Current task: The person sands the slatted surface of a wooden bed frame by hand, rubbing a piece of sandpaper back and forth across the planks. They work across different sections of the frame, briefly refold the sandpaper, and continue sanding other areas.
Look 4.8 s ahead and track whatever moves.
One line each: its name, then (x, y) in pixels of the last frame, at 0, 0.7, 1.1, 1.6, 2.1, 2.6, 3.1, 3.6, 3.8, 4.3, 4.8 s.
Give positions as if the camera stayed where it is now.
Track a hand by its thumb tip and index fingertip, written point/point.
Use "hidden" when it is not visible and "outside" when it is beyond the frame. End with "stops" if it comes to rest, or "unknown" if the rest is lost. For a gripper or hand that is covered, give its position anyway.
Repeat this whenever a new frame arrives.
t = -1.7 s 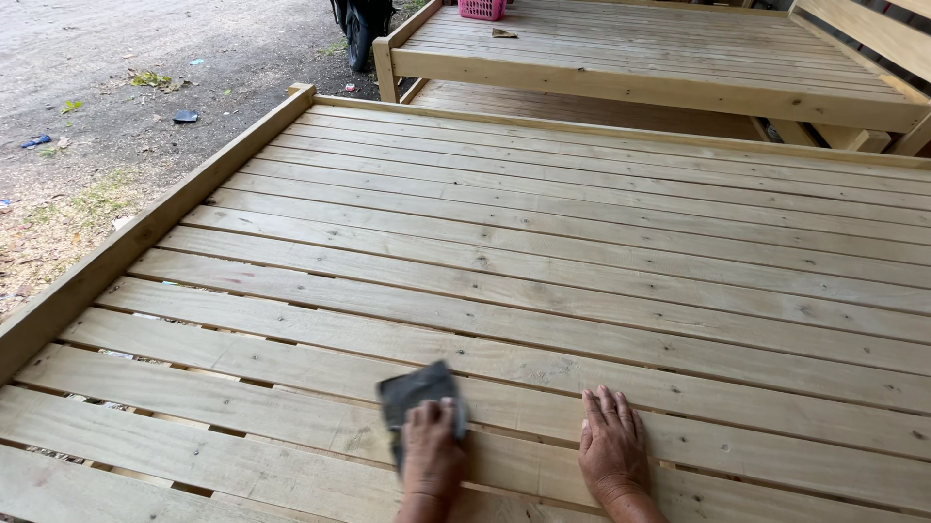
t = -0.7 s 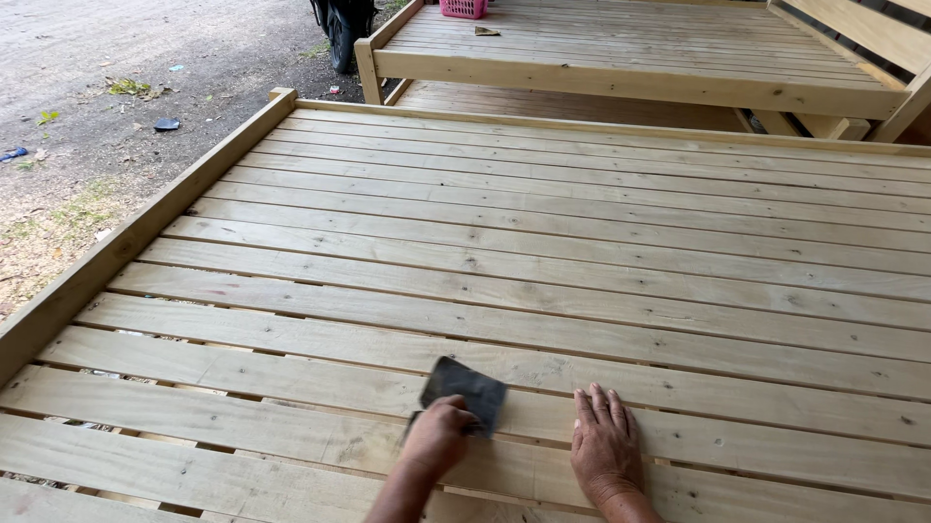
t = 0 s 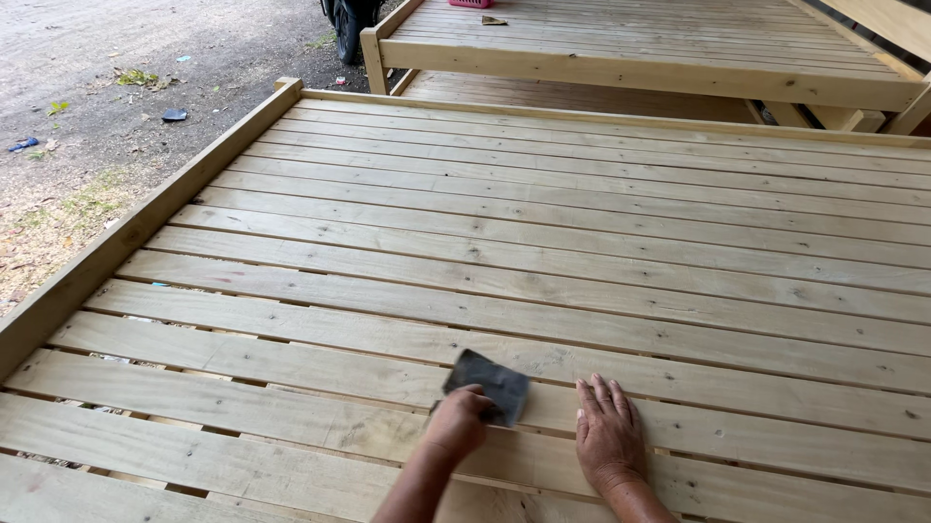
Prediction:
dark gray sandpaper sheet: (483, 392) (394, 378) (485, 394) (494, 394) (463, 388) (450, 387) (338, 369) (493, 390) (356, 374) (475, 373) (379, 365)
left hand: (478, 414)/(495, 405) (414, 401)/(424, 387) (481, 417)/(492, 413) (494, 422)/(502, 420) (468, 415)/(477, 406) (468, 411)/(477, 398) (348, 379)/(350, 372) (500, 415)/(511, 409) (368, 382)/(378, 384) (493, 385)/(501, 387) (396, 376)/(402, 377)

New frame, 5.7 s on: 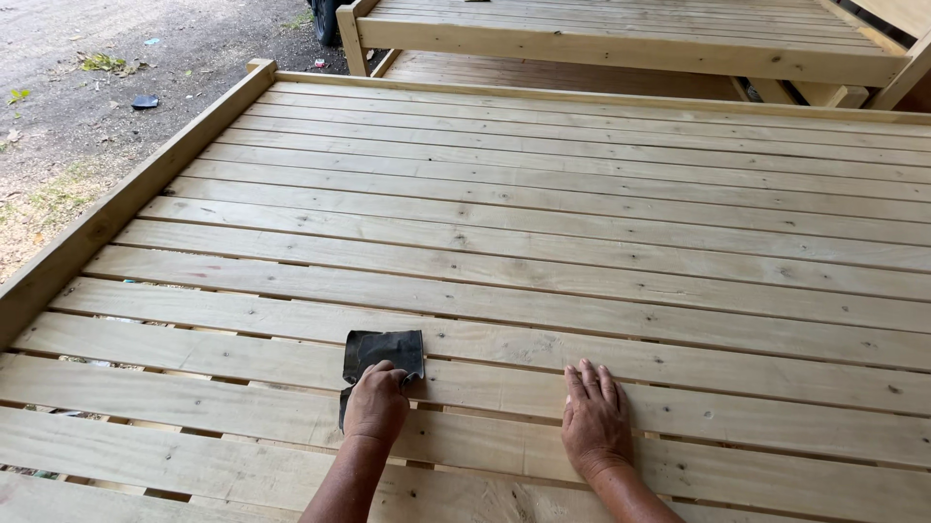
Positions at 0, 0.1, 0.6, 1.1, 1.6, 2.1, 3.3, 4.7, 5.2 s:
dark gray sandpaper sheet: (383, 362) (378, 355) (375, 350) (387, 345) (397, 345) (416, 355) (448, 338) (503, 343) (521, 346)
left hand: (395, 380)/(406, 370) (392, 375)/(403, 368) (388, 366)/(399, 359) (405, 359)/(413, 354) (413, 365)/(422, 357) (434, 374)/(443, 367) (458, 366)/(466, 363) (507, 369)/(521, 366) (525, 376)/(537, 370)

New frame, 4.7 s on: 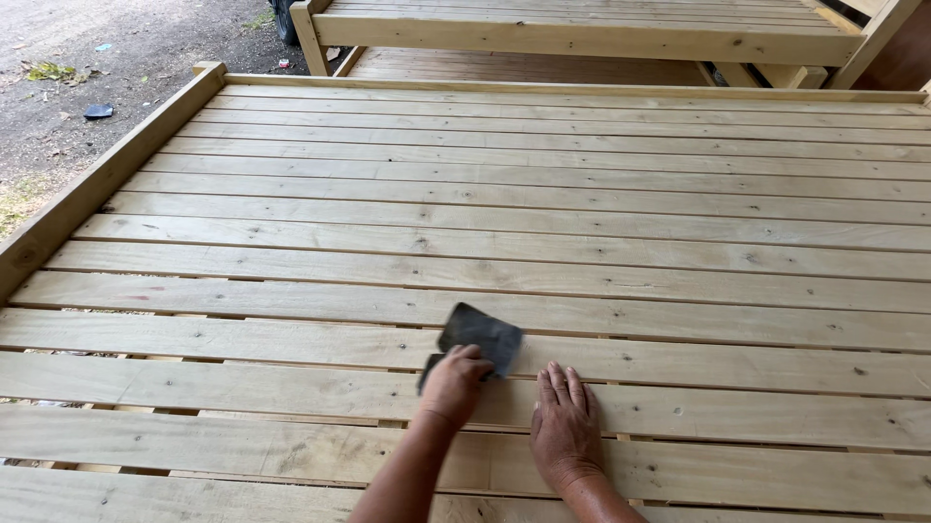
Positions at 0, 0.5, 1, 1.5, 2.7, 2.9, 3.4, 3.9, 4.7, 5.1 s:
dark gray sandpaper sheet: (476, 344) (495, 347) (466, 338) (483, 343) (464, 328) (472, 346) (461, 344) (457, 338) (491, 341) (496, 339)
left hand: (481, 372)/(495, 368) (500, 377)/(512, 370) (477, 354)/(485, 356) (497, 368)/(503, 367) (474, 348)/(482, 345) (478, 369)/(492, 359) (471, 362)/(479, 356) (470, 357)/(475, 352) (498, 368)/(508, 360) (506, 361)/(515, 352)

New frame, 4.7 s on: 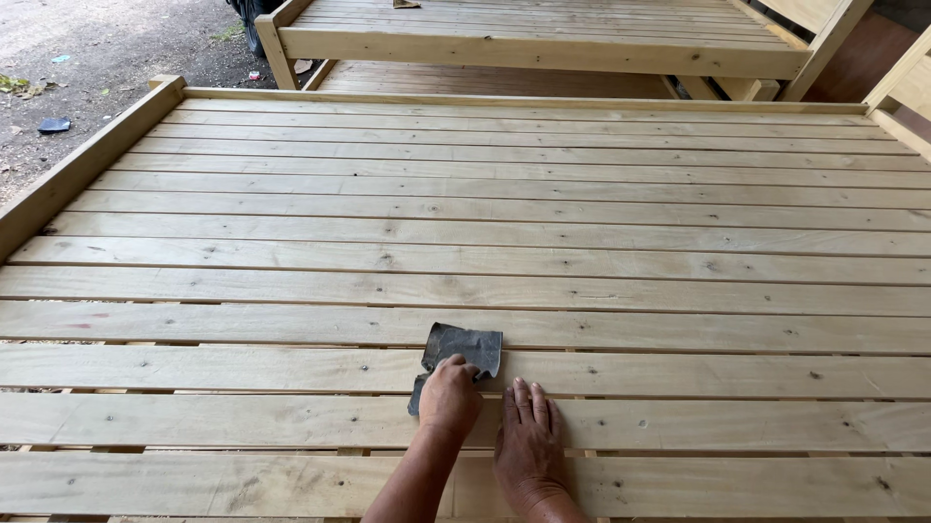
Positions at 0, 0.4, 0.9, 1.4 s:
dark gray sandpaper sheet: (461, 356) (466, 354) (471, 356) (519, 349)
left hand: (469, 383)/(479, 374) (477, 375)/(485, 366) (479, 382)/(488, 370) (530, 371)/(540, 365)
right hand: (505, 424)/(513, 386) (501, 423)/(510, 385) (500, 423)/(508, 381) (572, 425)/(584, 387)

